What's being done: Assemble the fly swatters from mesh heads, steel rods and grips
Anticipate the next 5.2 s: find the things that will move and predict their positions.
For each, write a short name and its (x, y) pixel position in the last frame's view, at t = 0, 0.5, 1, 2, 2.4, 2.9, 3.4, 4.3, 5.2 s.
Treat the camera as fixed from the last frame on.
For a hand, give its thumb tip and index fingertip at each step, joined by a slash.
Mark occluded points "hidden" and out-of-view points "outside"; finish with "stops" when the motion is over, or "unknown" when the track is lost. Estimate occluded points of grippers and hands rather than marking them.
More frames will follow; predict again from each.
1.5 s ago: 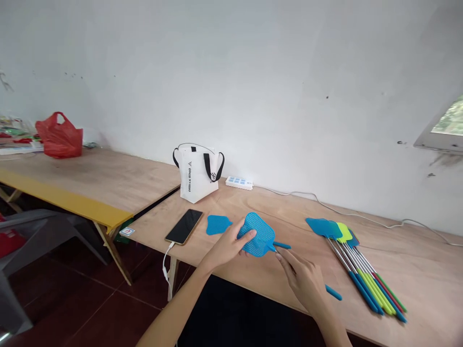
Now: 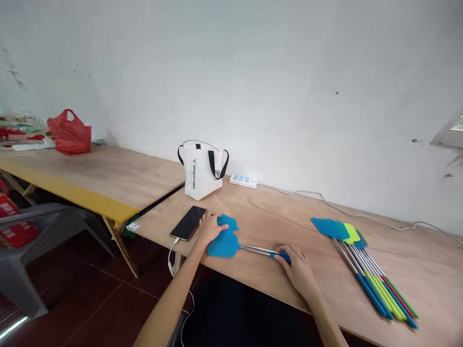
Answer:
blue mesh swatter head: (226, 225) (223, 226) (225, 229) (231, 212) (236, 208) (222, 211) (238, 215) (258, 226) (258, 235)
steel rod with blue grip: (272, 252) (272, 252) (272, 253) (274, 252) (289, 245) (294, 242) (305, 260) (311, 272) (319, 271)
left hand: (226, 225)/(220, 216) (224, 230)/(215, 218) (224, 236)/(217, 223) (231, 214)/(224, 202) (234, 205)/(228, 203) (224, 204)/(221, 204) (237, 208)/(235, 204) (253, 217)/(249, 215) (254, 225)/(245, 235)
right hand: (277, 254)/(277, 253) (277, 255)/(278, 254) (279, 253)/(278, 256) (278, 252)/(278, 255) (291, 250)/(282, 239) (293, 245)/(287, 234) (292, 254)/(285, 238) (292, 259)/(283, 251) (294, 258)/(284, 253)

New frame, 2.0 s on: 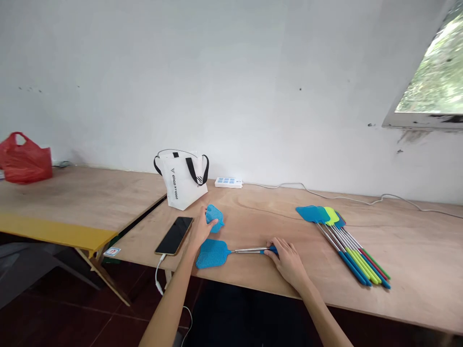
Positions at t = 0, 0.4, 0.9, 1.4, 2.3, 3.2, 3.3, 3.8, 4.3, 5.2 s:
blue mesh swatter head: (214, 218) (211, 214) (200, 219) (214, 221) (233, 229) (235, 237) (232, 239) (237, 246) (217, 225) (224, 229)
steel rod with blue grip: (263, 249) (276, 239) (278, 235) (288, 251) (294, 261) (302, 259) (301, 258) (305, 254) (277, 238) (264, 235)
left hand: (218, 219)/(210, 208) (216, 210)/(210, 209) (205, 211)/(204, 211) (217, 213)/(217, 209) (234, 219)/(232, 218) (236, 227)/(229, 238) (232, 223)/(224, 239) (245, 231)/(240, 243) (229, 225)/(222, 229) (222, 227)/(218, 218)
right hand: (267, 248)/(268, 250) (279, 243)/(270, 235) (279, 238)/(273, 228) (276, 248)/(269, 234) (276, 253)/(268, 247) (278, 251)/(269, 248) (274, 252)/(266, 250) (278, 251)/(266, 251) (280, 245)/(278, 241) (287, 241)/(280, 238)

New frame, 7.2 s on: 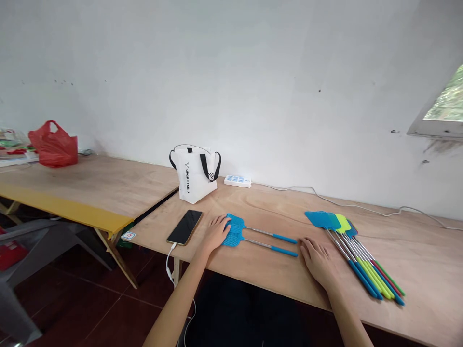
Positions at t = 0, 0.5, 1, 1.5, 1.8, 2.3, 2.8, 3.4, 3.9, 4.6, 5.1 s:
blue mesh swatter head: (235, 224) (235, 224) (235, 224) (235, 224) (235, 224) (235, 224) (235, 224) (235, 224) (235, 224) (234, 214) (243, 213)
steel rod with blue grip: (272, 235) (272, 235) (272, 235) (272, 235) (272, 235) (272, 235) (272, 235) (272, 235) (273, 237) (277, 229) (285, 242)
right hand: (304, 247)/(300, 241) (304, 247)/(300, 241) (304, 247)/(299, 241) (304, 248)/(298, 240) (304, 247)/(299, 241) (304, 247)/(299, 241) (304, 247)/(299, 241) (301, 247)/(296, 241) (298, 246)/(296, 247) (303, 241)/(302, 240) (295, 239)/(293, 243)

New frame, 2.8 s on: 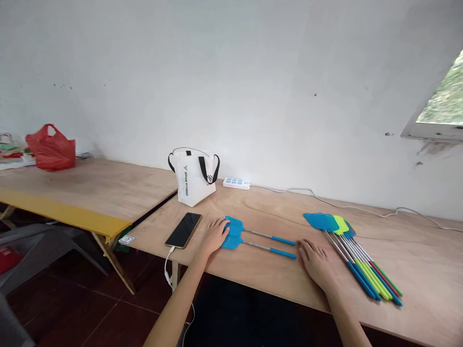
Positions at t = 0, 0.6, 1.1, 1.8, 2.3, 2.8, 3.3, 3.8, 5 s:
blue mesh swatter head: (234, 226) (234, 226) (234, 226) (233, 216) (241, 216) (236, 216) (191, 201) (184, 198) (188, 202)
steel rod with blue grip: (271, 237) (271, 237) (272, 239) (276, 232) (283, 244) (277, 246) (273, 228) (282, 228) (296, 230)
right hand: (303, 249)/(298, 243) (300, 249)/(295, 243) (297, 248)/(295, 250) (302, 243)/(301, 242) (293, 241)/(292, 245) (278, 250)/(271, 245) (310, 244)/(306, 246) (334, 244)/(337, 246) (350, 245)/(357, 246)

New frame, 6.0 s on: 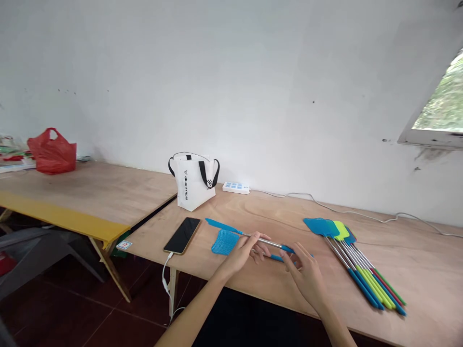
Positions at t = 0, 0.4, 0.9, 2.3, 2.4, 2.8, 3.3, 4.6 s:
blue mesh swatter head: (222, 227) (223, 226) (171, 201) (173, 202) (172, 202) (211, 214) (223, 221) (234, 232)
steel rod with blue grip: (276, 245) (274, 247) (267, 229) (281, 233) (282, 233) (278, 238) (278, 242) (274, 249)
left hand: (260, 232)/(271, 241) (259, 233)/(272, 242) (201, 202)/(208, 213) (207, 204)/(213, 212) (205, 203)/(212, 212) (244, 218)/(255, 228) (259, 228)/(270, 238) (271, 278)/(272, 280)
right hand: (281, 252)/(280, 254) (278, 251)/(275, 253) (327, 247)/(324, 247) (349, 256)/(348, 256) (349, 256)/(349, 257) (305, 249)/(304, 250) (288, 249)/(286, 252) (281, 259)/(278, 258)

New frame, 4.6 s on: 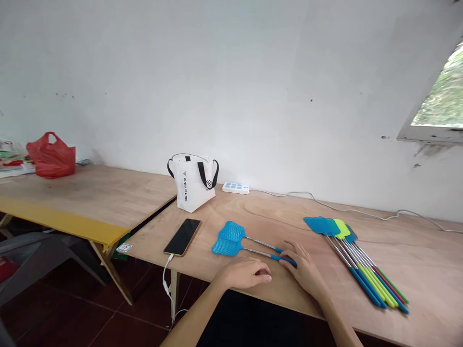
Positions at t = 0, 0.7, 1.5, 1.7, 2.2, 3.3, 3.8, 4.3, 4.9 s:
blue mesh swatter head: (227, 248) (229, 228) (197, 213) (100, 218) (147, 208) (204, 209) (208, 215) (176, 203) (198, 210)
steel rod with blue grip: (271, 256) (283, 244) (274, 235) (188, 232) (228, 239) (268, 244) (274, 242) (270, 233) (277, 238)
left hand: (272, 278)/(273, 280) (260, 236)/(268, 236) (215, 209)/(220, 220) (134, 211)/(150, 219) (167, 211)/(183, 220) (235, 216)/(244, 225) (232, 217)/(237, 229) (200, 204)/(206, 214) (221, 212)/(230, 217)
right hand: (282, 259)/(279, 258) (296, 249)/(293, 248) (316, 249)/(312, 249) unknown

